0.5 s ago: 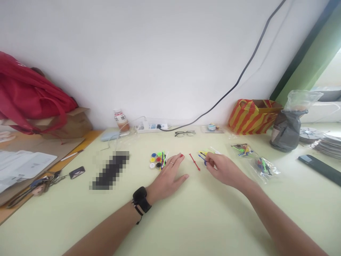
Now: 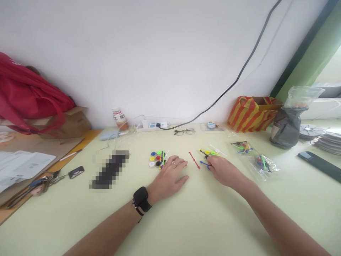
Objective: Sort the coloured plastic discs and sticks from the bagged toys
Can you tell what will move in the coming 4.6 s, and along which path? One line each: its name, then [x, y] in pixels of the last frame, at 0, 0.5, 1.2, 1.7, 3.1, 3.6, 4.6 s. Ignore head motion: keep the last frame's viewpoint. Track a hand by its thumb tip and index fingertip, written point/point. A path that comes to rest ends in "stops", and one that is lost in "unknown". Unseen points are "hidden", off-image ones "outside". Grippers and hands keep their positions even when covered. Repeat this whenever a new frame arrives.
blue arrow spinner: [208, 166] hidden hidden [207, 159] stops
red plastic disc: [183, 165] [185, 175] [183, 170] [183, 167] [186, 172] [185, 173] [186, 168]
red arrow stick: [194, 160] [194, 160] [193, 162] [193, 168] [188, 172] [185, 175] [188, 169]
left hand: [187, 178]/[191, 167] [186, 178]/[191, 176] [188, 176]/[186, 170] [184, 173]/[186, 165] [186, 176]/[190, 171] [185, 178]/[187, 175] [186, 172]/[184, 168]
right hand: [213, 168]/[212, 171] [204, 161]/[200, 162] [194, 165]/[193, 160] [190, 175]/[192, 172] [190, 173]/[191, 174] [189, 174]/[190, 176] [196, 165]/[200, 182]

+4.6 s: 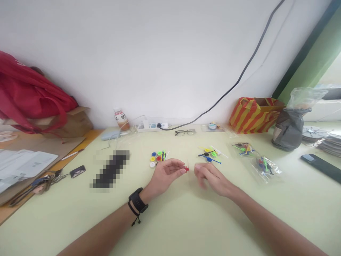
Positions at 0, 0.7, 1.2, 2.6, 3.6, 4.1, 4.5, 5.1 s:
blue arrow spinner: [209, 160] [209, 160] [209, 160] [198, 164] [195, 176] stops
red plastic disc: [186, 169] [188, 169] [192, 181] [193, 167] [191, 179] stops
red arrow stick: [188, 169] [189, 169] [192, 180] [193, 169] [191, 179] [193, 181] stops
black arrow spinner: [206, 154] [206, 154] [206, 154] [192, 161] [183, 177] stops
yellow arrow spinner: [207, 151] [207, 151] [207, 151] [192, 155] [183, 172] stops
green arrow spinner: [213, 154] [213, 154] [213, 154] hidden [198, 171] [201, 171] stops
white arrow spinner: [218, 152] [218, 152] [218, 152] hidden [192, 168] stops
left hand: [186, 172]/[184, 168] [188, 177]/[186, 171] [184, 173]/[186, 166] [190, 185]/[196, 182] [188, 181]/[191, 165] [190, 193]/[192, 167] [191, 161]/[195, 152] [182, 139]/[183, 133]
right hand: [196, 165]/[200, 183] [190, 172]/[190, 173] [194, 182]/[200, 187] [198, 159]/[193, 157] [199, 183]/[193, 165] [199, 181]/[194, 168] [203, 148]/[201, 144] [214, 126]/[211, 125]

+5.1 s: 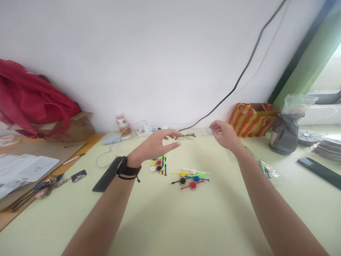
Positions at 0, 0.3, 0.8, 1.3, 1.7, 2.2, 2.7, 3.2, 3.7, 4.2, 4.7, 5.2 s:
clear plastic bag: [216, 144] [196, 151] [190, 162] [185, 152] [183, 147] [183, 145] [184, 142] [186, 140] [187, 147] [190, 151] [192, 142] [193, 146]
left hand: [182, 144]/[183, 138] [194, 147]/[193, 141] [185, 144]/[186, 142] [178, 138]/[177, 136] [176, 135]/[174, 139] [175, 134]/[175, 136] [172, 132]/[174, 133] [173, 130]/[184, 131] [170, 127]/[194, 142] [166, 131]/[195, 144] [158, 118]/[170, 121] [196, 167]/[199, 135]
right hand: [213, 131]/[210, 130] [196, 136]/[191, 127] [193, 142]/[192, 141] [188, 145]/[187, 142] [190, 147]/[191, 150] [199, 128]/[202, 125] [199, 134]/[195, 138] [199, 133]/[190, 137] [207, 154]/[177, 152] [200, 147]/[170, 155] [202, 123]/[183, 137] [195, 125]/[183, 140]

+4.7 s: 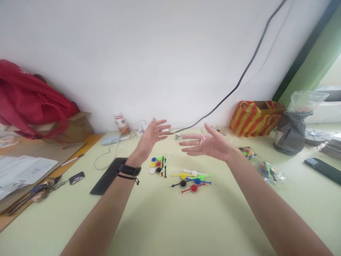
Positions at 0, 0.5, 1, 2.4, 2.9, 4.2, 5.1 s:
green arrow spinner: [201, 177] [201, 177] [201, 177] [201, 177] [201, 177] [209, 131] [193, 143]
white arrow spinner: [194, 173] [194, 173] [194, 173] [201, 133] [188, 144] [169, 162] hidden
clear plastic bag: [193, 144] [193, 148] [186, 145] [179, 150] [178, 152] stops
left hand: [156, 118]/[170, 121] [197, 170]/[201, 135] [183, 158]/[182, 130] [174, 153]/[182, 145] [179, 152]/[190, 146] [178, 154]/[186, 149] [182, 155]/[189, 144]
right hand: [204, 123]/[183, 138] [196, 125]/[183, 142] [197, 131]/[197, 137] [207, 126]/[205, 128] [194, 135]/[197, 136] [215, 131]/[215, 132] [203, 138]/[201, 137]

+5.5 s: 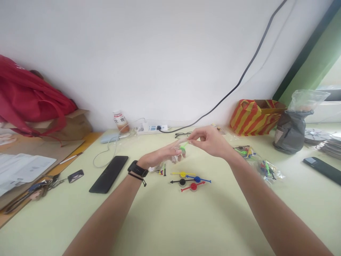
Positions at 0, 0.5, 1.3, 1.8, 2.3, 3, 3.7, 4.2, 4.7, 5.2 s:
yellow arrow spinner: [182, 174] [182, 174] [182, 174] [192, 154] [200, 131] [198, 135] [186, 150] [193, 150] [187, 145] [183, 149]
green arrow spinner: [183, 149] [178, 152] [172, 145] [181, 148] [185, 153] [188, 155] [187, 150] [199, 147] [191, 144] [189, 149]
clear plastic bag: [174, 154] [174, 154] [173, 146] [181, 144] [185, 146] [187, 145] [188, 139] [193, 143] [188, 143] [187, 145]
left hand: [182, 151]/[189, 140] [177, 141]/[188, 138] [184, 149]/[178, 139] [186, 153]/[183, 146] [186, 160]/[185, 151] [193, 162]/[191, 152] [192, 156]/[190, 149] [191, 162]/[189, 144] [191, 162]/[188, 141] [191, 162]/[188, 140]
right hand: [189, 141]/[189, 143] [196, 144]/[194, 142] [190, 180]/[192, 179] [196, 152]/[192, 153] [204, 122]/[205, 120] [204, 128]/[202, 129] [196, 131]/[196, 136] [202, 137]/[200, 141] [198, 139]/[197, 144] [197, 138]/[197, 142]

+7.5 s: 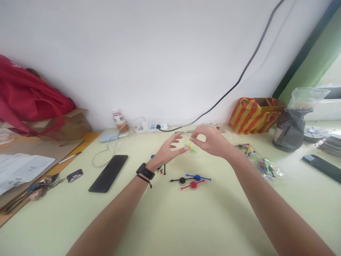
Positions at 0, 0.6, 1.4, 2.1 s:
yellow arrow spinner: [190, 146] [183, 143] [189, 151] [186, 150]
green arrow spinner: [192, 150] [186, 147] [194, 149] [196, 150]
left hand: [188, 148]/[184, 134] [171, 133]/[183, 133] [191, 154]/[190, 140] [191, 159]/[190, 138]

